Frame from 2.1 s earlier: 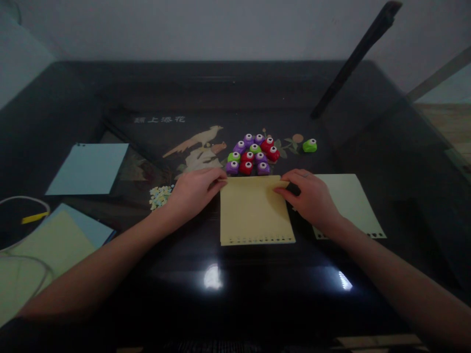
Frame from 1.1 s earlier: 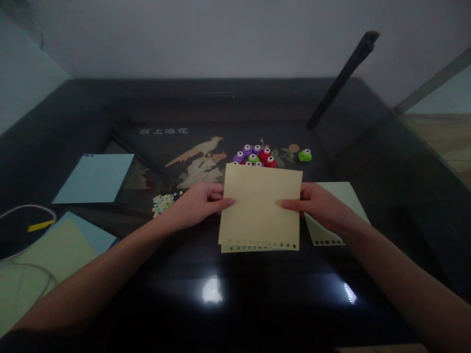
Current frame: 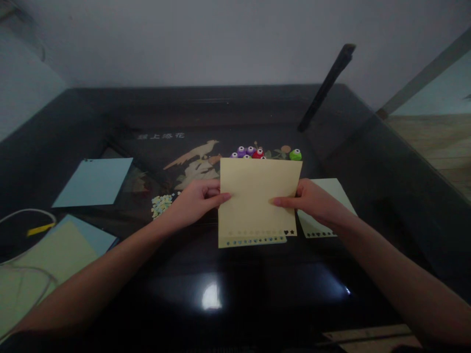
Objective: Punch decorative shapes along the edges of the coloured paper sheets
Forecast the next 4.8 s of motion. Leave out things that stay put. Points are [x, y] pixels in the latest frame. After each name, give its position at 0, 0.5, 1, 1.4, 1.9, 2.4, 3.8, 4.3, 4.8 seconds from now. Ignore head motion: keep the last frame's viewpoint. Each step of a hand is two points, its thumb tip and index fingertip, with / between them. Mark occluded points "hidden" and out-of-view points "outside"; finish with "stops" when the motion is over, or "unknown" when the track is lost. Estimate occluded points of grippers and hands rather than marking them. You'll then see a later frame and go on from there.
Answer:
yellow paper sheet with punched edge: [259, 198] [301, 190] [310, 190] [323, 182] [349, 168] [348, 169] [350, 173] [343, 178] [342, 178]
red craft punch: [240, 174] [240, 174] [240, 174] [241, 170] [279, 184] [284, 187] stops
left hand: [231, 196]/[237, 197] [221, 184]/[225, 186] [238, 180]/[241, 171] [239, 178]/[239, 168] [284, 193]/[281, 180] [289, 198]/[289, 191] [288, 197]/[282, 189] stops
right hand: [271, 203]/[267, 200] [307, 195]/[304, 194] [315, 197]/[311, 196] [325, 192]/[324, 190] [346, 184]/[345, 181] [341, 189]/[346, 188] [340, 193]/[345, 185] [336, 195]/[338, 188] [335, 194]/[337, 187]

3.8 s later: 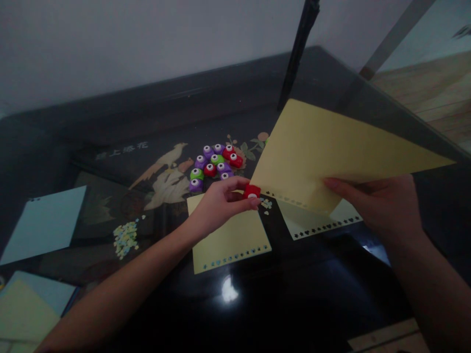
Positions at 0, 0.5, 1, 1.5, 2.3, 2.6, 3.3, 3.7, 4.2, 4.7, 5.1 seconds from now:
yellow paper sheet with punched edge: [331, 157] [324, 164] stops
right hand: [323, 183]/[328, 173] [320, 185]/[321, 177] stops

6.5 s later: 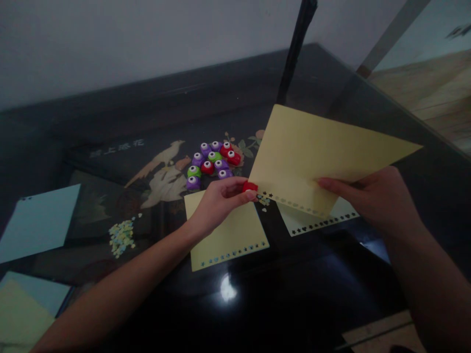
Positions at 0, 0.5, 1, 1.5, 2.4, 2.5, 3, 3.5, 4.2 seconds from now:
yellow paper sheet with punched edge: [320, 161] [324, 162] [332, 170] [332, 171] [350, 159] [354, 157] [365, 152] [357, 156] [358, 157]
red craft punch: [250, 189] [252, 191] [260, 198] [263, 198] [260, 198] [260, 199] [259, 206] [257, 206] [255, 205]
left hand: [258, 194]/[257, 186] [259, 196]/[259, 189] [269, 205]/[270, 200] [272, 208]/[269, 198] [268, 212]/[266, 183] [267, 212]/[266, 184] [263, 217]/[273, 196] [258, 214]/[272, 195] [250, 210]/[269, 198]
right hand: [317, 183]/[317, 172] [321, 183]/[322, 171] [329, 193]/[330, 181] [327, 192]/[328, 182] [339, 186]/[343, 177] [342, 186]/[347, 175] [347, 183]/[353, 173] [345, 183]/[349, 173] [344, 183]/[349, 175]

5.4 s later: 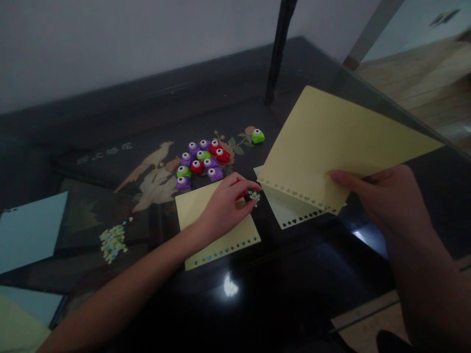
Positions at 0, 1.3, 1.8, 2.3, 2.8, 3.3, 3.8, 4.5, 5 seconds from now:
yellow paper sheet with punched edge: [339, 148] [340, 147] [347, 148] [351, 145] [349, 146] [313, 175] [302, 182] [298, 187] [298, 187]
red craft punch: [241, 195] [240, 197] [240, 186] [252, 141] stops
left hand: [252, 200]/[261, 191] [243, 200]/[260, 192] [245, 193]/[250, 183] [259, 149]/[255, 145] [262, 146]/[255, 138] [273, 144]/[272, 149] [262, 161]/[264, 161] [259, 167]/[262, 166] [260, 169]/[263, 167]
right hand: [329, 175]/[331, 166] [329, 175]/[333, 164] [341, 169]/[343, 162] [355, 162]/[351, 164] [363, 158]/[366, 148] [332, 168]/[328, 167] [324, 175]/[326, 159] [316, 178]/[317, 162] [316, 179]/[316, 162]

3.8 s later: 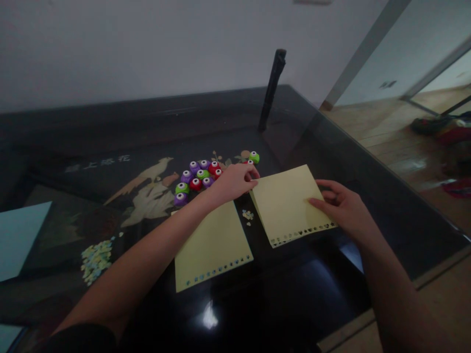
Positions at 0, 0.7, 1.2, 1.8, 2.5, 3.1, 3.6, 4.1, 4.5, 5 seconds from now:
yellow paper sheet with punched edge: [290, 204] [286, 208] [286, 209] [286, 210] [287, 210] [286, 210] [286, 210] [286, 210] [284, 215] [284, 215]
right hand: [308, 199]/[310, 185] [302, 201]/[302, 187] [302, 202]/[301, 186] [302, 202]/[303, 183] [302, 203]/[301, 184] [302, 203]/[301, 186] [303, 203]/[301, 187] [303, 202]/[299, 190] [304, 201]/[296, 195] [297, 204]/[294, 198]

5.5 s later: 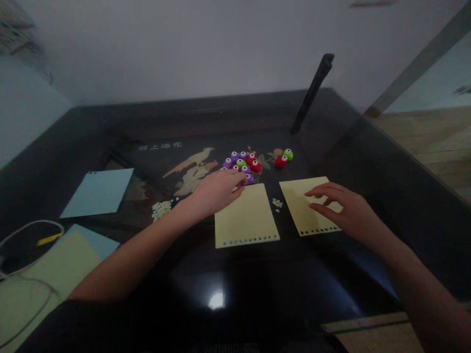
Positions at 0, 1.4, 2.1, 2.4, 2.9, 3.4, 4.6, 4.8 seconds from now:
yellow paper sheet with punched edge: [245, 217] [245, 218] [232, 181] [237, 168] [236, 177] [236, 178] [180, 137] [181, 137]
left hand: [243, 186]/[245, 186] [224, 200]/[227, 191] [206, 169]/[203, 165] [216, 177]/[215, 189] [235, 216]/[228, 225] [236, 216]/[228, 225] [202, 166]/[194, 184] [201, 166]/[194, 184]
right hand: [311, 201]/[306, 196] [262, 191]/[263, 190] [261, 189]/[260, 190] [265, 180]/[264, 180] [265, 179]/[267, 183] [266, 177]/[266, 181] [251, 174]/[251, 177] [242, 171]/[241, 174]

